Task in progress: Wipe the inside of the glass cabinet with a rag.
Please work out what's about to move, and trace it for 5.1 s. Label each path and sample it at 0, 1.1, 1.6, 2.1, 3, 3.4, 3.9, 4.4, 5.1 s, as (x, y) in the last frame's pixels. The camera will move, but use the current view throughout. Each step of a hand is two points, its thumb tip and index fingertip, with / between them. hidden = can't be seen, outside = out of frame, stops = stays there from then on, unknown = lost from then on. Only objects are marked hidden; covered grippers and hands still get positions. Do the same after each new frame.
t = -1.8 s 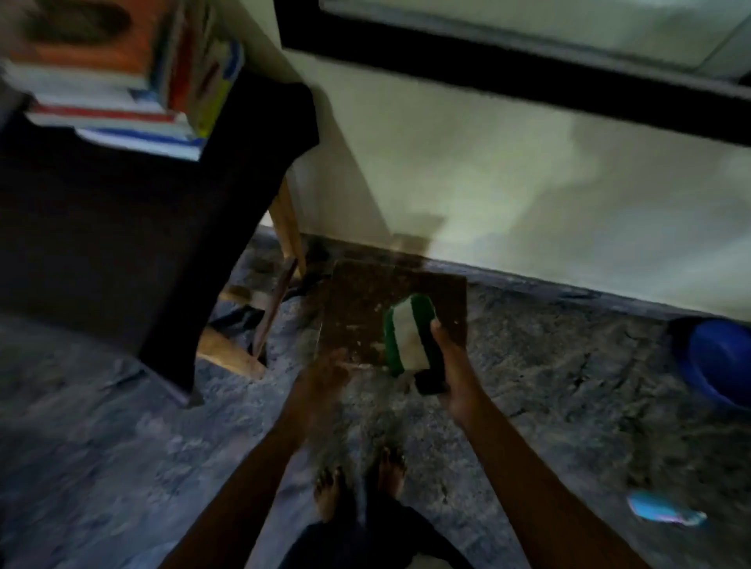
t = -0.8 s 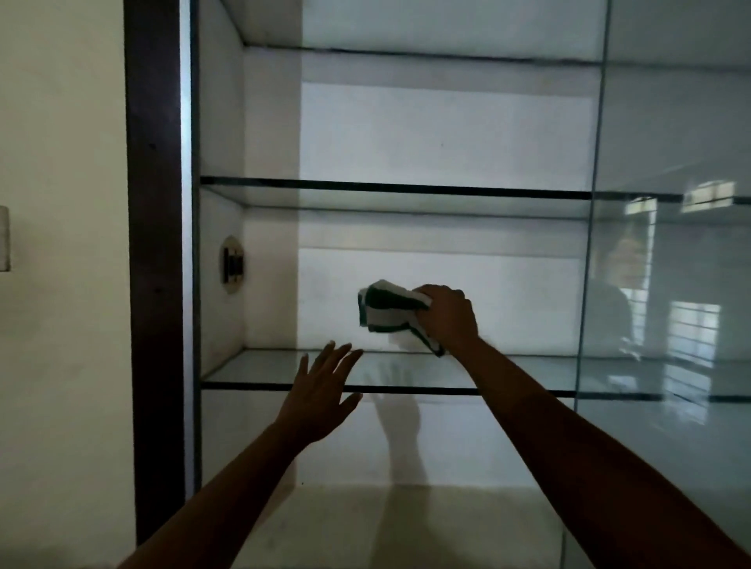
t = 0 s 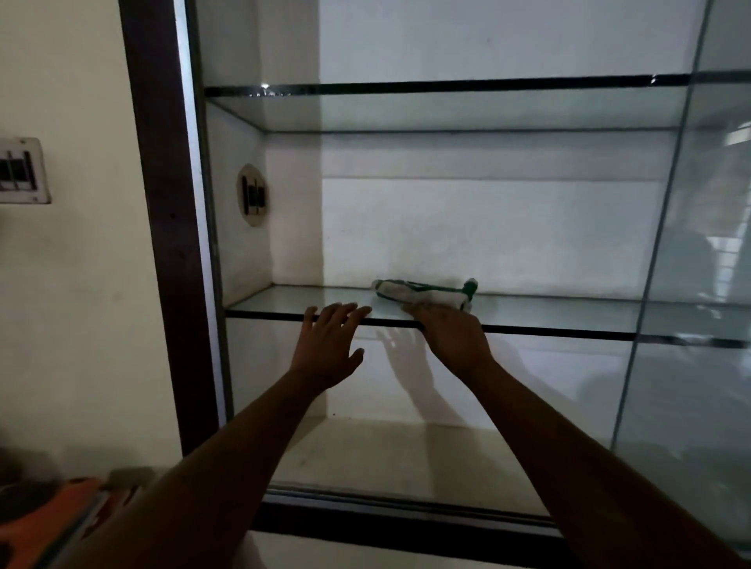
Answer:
green and white striped rag: (425, 293) (425, 295) (425, 295) (414, 291) outside outside outside outside outside
left hand: (365, 345)/(367, 299) (362, 323)/(376, 308) (369, 352)/(374, 308) (378, 291)/(379, 278) outside outside outside outside outside
right hand: (421, 332)/(409, 307) (423, 323)/(402, 309) (431, 343)/(405, 311) (403, 303)/(401, 280) outside outside outside outside outside

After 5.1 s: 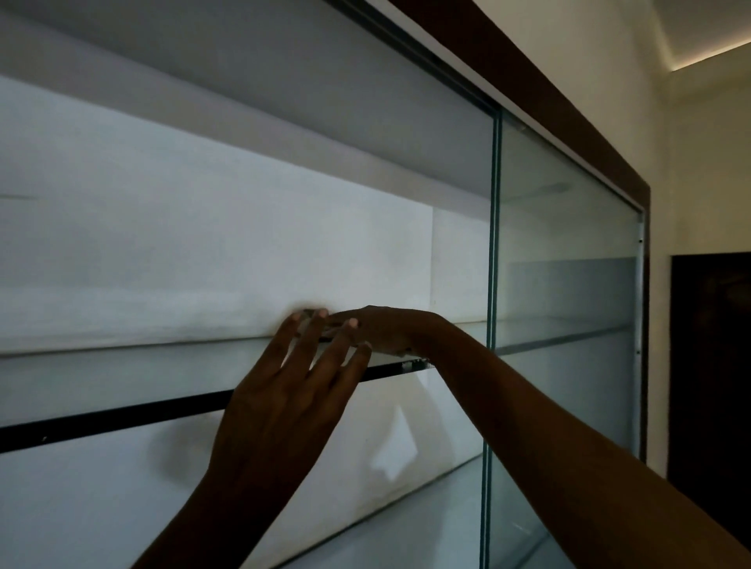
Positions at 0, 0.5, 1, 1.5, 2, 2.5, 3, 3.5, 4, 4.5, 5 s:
green and white striped rag: (315, 320) (322, 325) (115, 361) outside outside outside (126, 341) (177, 424) (369, 496) (475, 503) (394, 535)
left hand: (324, 355)/(345, 330) (336, 427)/(340, 352) (107, 499)/(12, 448) outside outside outside outside (85, 568)/(114, 497) outside outside outside
right hand: (336, 336)/(324, 331) (335, 326)/(320, 313) (158, 367)/(107, 340) outside outside (63, 394)/outside (150, 337)/(101, 335) (265, 416)/(177, 406) (397, 519)/(371, 474) (450, 503)/(465, 486) (360, 541)/(359, 509)

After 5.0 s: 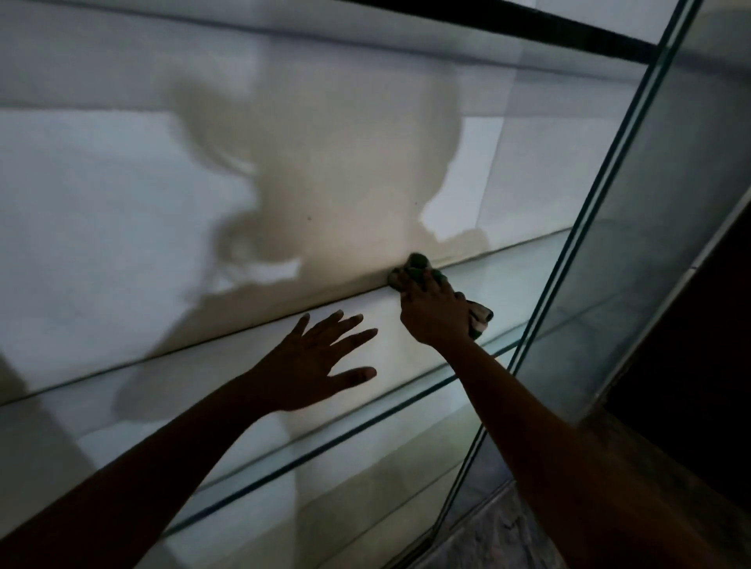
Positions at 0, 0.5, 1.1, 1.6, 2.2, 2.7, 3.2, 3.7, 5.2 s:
green and white striped rag: (434, 293) (308, 361) (127, 368) outside outside outside (294, 565) (456, 384) (297, 525)
left hand: (366, 377)/(374, 324) (247, 489)/(230, 390) outside outside outside outside outside/(219, 543) (385, 497)/(379, 457) outside
right hand: (403, 293)/(402, 268) (283, 381)/(263, 347) (170, 365)/(121, 351) (126, 519)/(10, 546) outside outside (340, 539)/(292, 532) (454, 401)/(456, 366) (318, 550)/(287, 534)

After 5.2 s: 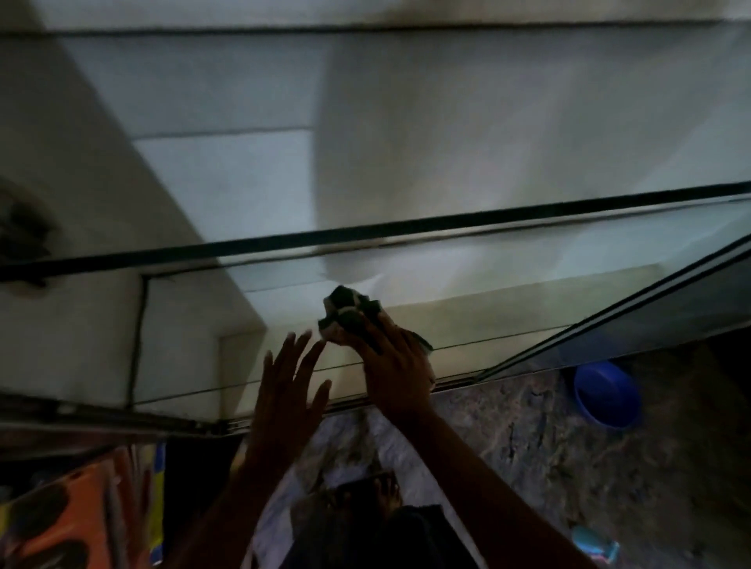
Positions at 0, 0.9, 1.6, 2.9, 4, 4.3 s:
green and white striped rag: (358, 319) (278, 350) (184, 298) (313, 351) (329, 340) (329, 340)
small brown wooden stool: (340, 504) (340, 504) (340, 504) (340, 504) (355, 555) (353, 540)
left hand: (323, 378)/(316, 343) (236, 380)/(248, 363) (134, 426)/(170, 383) (289, 418)/(283, 397) outside/(302, 558) (315, 566)/(297, 565)
right hand: (373, 347)/(346, 323) (254, 384)/(236, 353) (169, 330)/(146, 305) (309, 380)/(297, 358) (393, 528)/(406, 516) (400, 545)/(406, 543)

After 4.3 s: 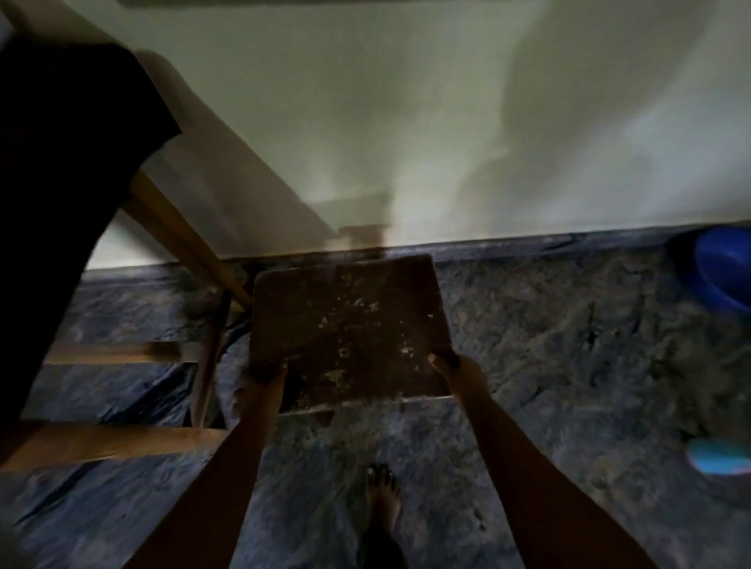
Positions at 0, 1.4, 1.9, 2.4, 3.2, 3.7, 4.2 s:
small brown wooden stool: (350, 334) outside hidden hidden hidden hidden hidden
left hand: (284, 366)/(258, 372) outside outside outside/(684, 331) outside outside outside
right hand: (429, 358)/(438, 366) outside unknown

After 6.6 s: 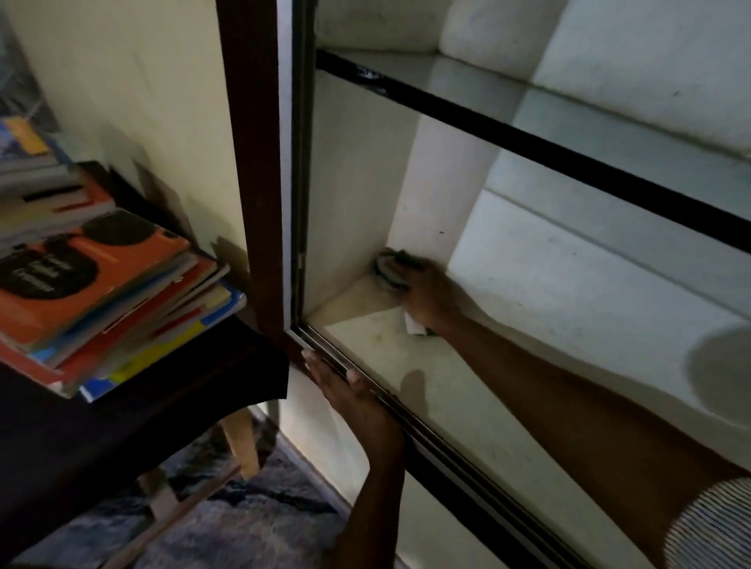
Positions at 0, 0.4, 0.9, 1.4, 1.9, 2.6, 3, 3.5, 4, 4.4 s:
green and white striped rag: (402, 279) (345, 325) (389, 377) (455, 463) outside hidden hidden hidden hidden hidden
right hand: (393, 281)/(385, 253) (349, 325)/(321, 305) (402, 385)/(371, 365) (461, 474)/(431, 424) outside unknown

